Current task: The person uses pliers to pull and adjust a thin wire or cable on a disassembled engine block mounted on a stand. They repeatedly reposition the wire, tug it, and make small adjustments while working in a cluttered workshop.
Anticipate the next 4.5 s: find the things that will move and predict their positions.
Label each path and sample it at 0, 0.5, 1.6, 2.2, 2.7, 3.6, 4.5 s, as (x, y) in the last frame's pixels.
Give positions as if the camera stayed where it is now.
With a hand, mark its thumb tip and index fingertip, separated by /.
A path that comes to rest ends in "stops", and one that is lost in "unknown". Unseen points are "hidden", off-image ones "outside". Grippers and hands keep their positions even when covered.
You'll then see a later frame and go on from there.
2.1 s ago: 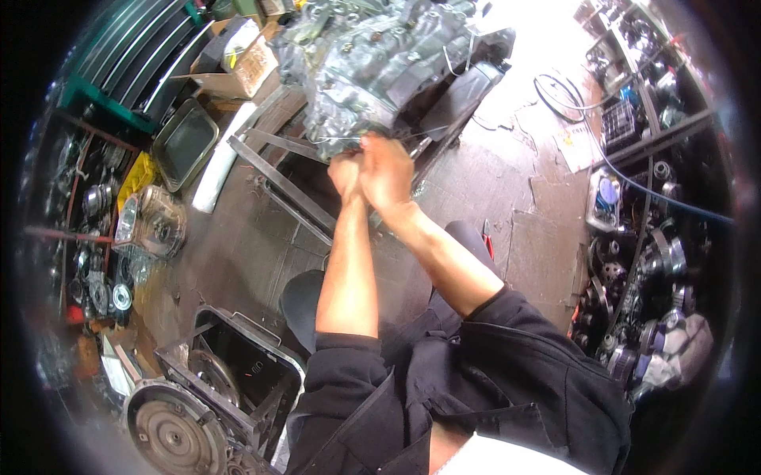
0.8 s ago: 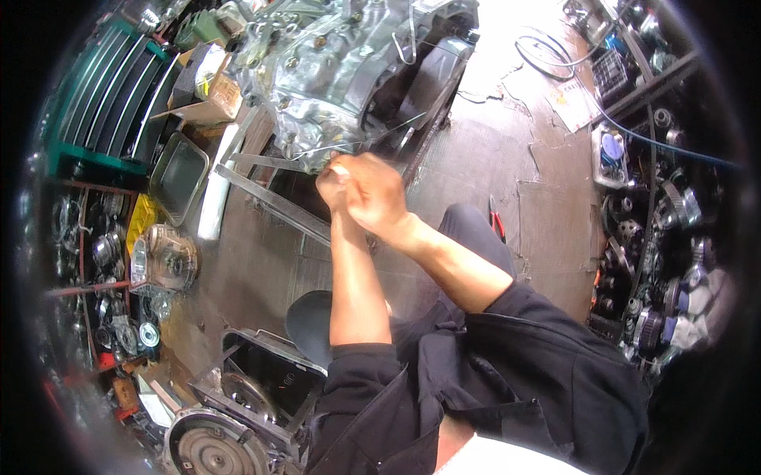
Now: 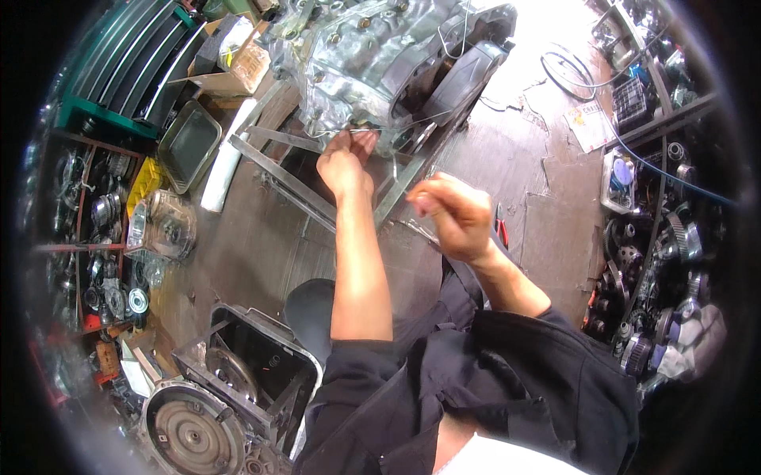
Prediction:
thin metal wire: (392, 172) (399, 155) (385, 132) (393, 179) (382, 166) (353, 142) (361, 143)
left hand: (345, 134)/(351, 129) (341, 131)/(349, 130) (346, 127)/(348, 127) (361, 128)/(360, 129) (359, 139)/(355, 135) (349, 138)/(353, 139) (359, 152)/(358, 150)
right hand: (422, 194)/(416, 196) (437, 161)/(425, 160) (417, 140)/(401, 136) (416, 187)/(417, 181) (411, 184)/(415, 178) (357, 172)/(358, 174) (373, 149)/(367, 137)

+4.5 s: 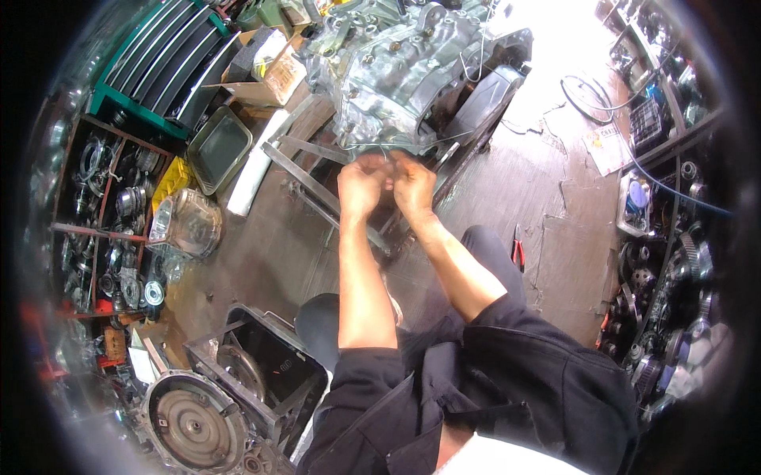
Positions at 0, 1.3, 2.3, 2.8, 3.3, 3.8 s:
thin metal wire: (388, 158) (390, 150) (422, 163) (405, 140) (416, 148) (395, 149)
left hand: (386, 167)/(385, 164) (392, 158)/(388, 153) (380, 142)/(382, 143) (387, 140)/(382, 146) (374, 141)/(380, 143) (356, 144)/(363, 145)
right hand: (399, 164)/(394, 153) (400, 152)/(412, 157) (450, 182)/(468, 205) (425, 128)/(437, 148) (433, 175)/(428, 166) (433, 165)/(415, 157)

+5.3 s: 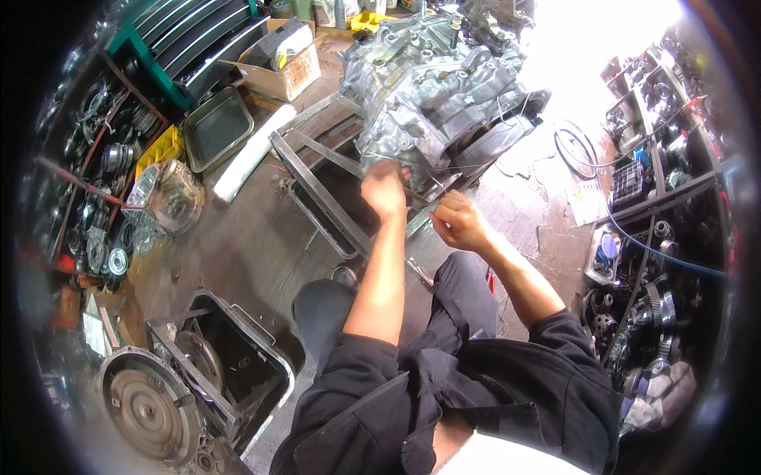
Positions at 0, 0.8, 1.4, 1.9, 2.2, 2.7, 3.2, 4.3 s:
thin metal wire: (419, 196) (393, 165) (396, 166) (409, 202) (409, 201) (404, 181) (398, 164) (383, 174)
left hand: (393, 160)/(396, 160) (390, 161)/(391, 161) (394, 158)/(394, 161) (394, 158)/(394, 162) (394, 159)/(392, 162) (405, 174)/(404, 166) (395, 178)/(391, 173) (387, 186)/(375, 183)
right hand: (433, 215)/(450, 222) (403, 156)/(417, 162) (397, 186)/(414, 196) (396, 255)/(403, 255) (396, 254)/(401, 255) (418, 207)/(411, 192) (408, 178)/(409, 169) (483, 297)/(486, 298)

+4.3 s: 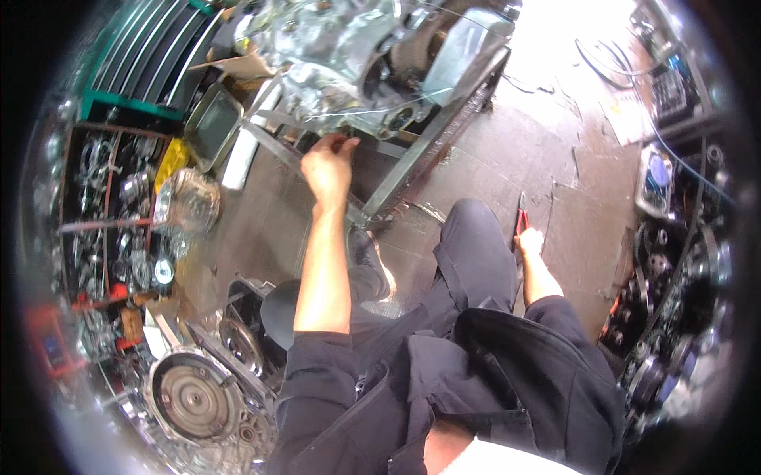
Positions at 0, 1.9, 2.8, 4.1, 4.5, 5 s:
red and black pliers: (522, 220) (522, 220) (516, 221) (395, 143) (380, 141) (372, 141)
thin metal wire: (347, 128) (370, 152) (356, 152) (367, 132) (360, 131) (355, 133)
left hand: (356, 140)/(343, 140) (358, 120)/(362, 135) (345, 144)/(354, 147) (370, 142)/(378, 145) (367, 148)/(376, 147) (365, 141)/(372, 151)
right hand: (521, 236)/(525, 237) (381, 155)/(380, 161) (506, 236)/(519, 233) (432, 157)/(409, 148) (422, 153)/(406, 144) (418, 156)/(402, 140)

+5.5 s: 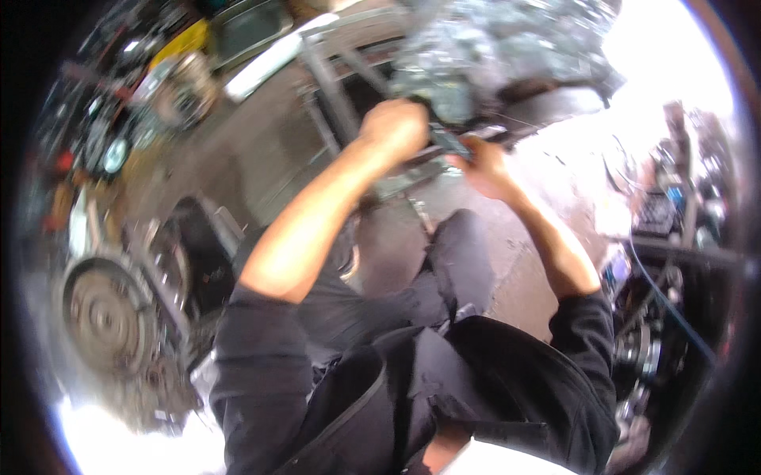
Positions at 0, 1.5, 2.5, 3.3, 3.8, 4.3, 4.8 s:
red and black pliers: (447, 140) (502, 227) (485, 233) (488, 233) (494, 231) (489, 231) (486, 232)
left hand: (420, 134)/(411, 134) (437, 98)/(445, 92) (432, 91)/(429, 87) (442, 90)/(441, 86) (433, 87)/(428, 88) (424, 89)/(432, 86) (433, 89)/(436, 88)
right hand: (453, 157)/(463, 145) (480, 248)/(482, 238) (465, 254)/(466, 246) (467, 253)/(469, 243) (470, 248)/(473, 239) (466, 251)/(469, 241) (462, 253)/(466, 242)

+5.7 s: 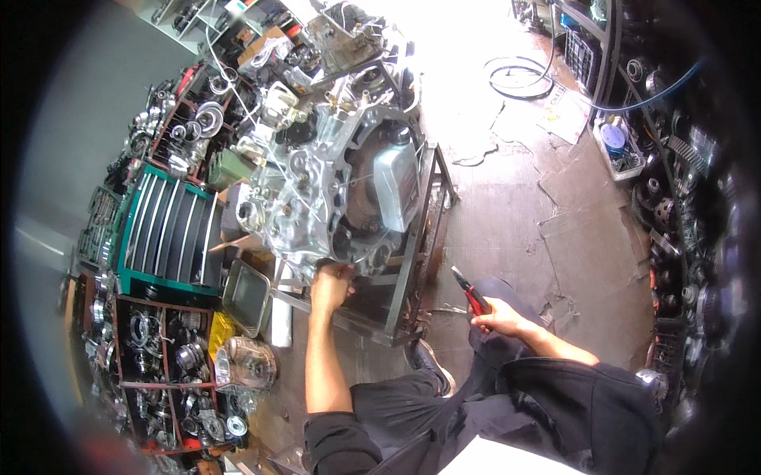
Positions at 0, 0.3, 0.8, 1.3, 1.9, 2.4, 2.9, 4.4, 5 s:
red and black pliers: (473, 297) (474, 294) (468, 287) (371, 285) (328, 260) (326, 262) (335, 256) (386, 263) (381, 258)
thin metal wire: (339, 262) (338, 264) (279, 156) (300, 186) (309, 138) (310, 142) (321, 133) (307, 199) (314, 197)
left hand: (350, 266)/(348, 270) (349, 275)/(346, 268) (322, 246)/(313, 229) (274, 164)/(275, 193) (296, 170)/(287, 192) (305, 167)/(293, 188) (308, 168)/(294, 189) (318, 218)/(321, 232) (333, 221)/(334, 237)
right hand: (472, 323)/(470, 313) (472, 321)/(471, 311) (469, 313)/(460, 296) (365, 313)/(363, 279) (306, 272)/(330, 255) (297, 277)/(321, 263) (310, 268)/(325, 259) (390, 278)/(394, 270) (393, 270)/(391, 262)

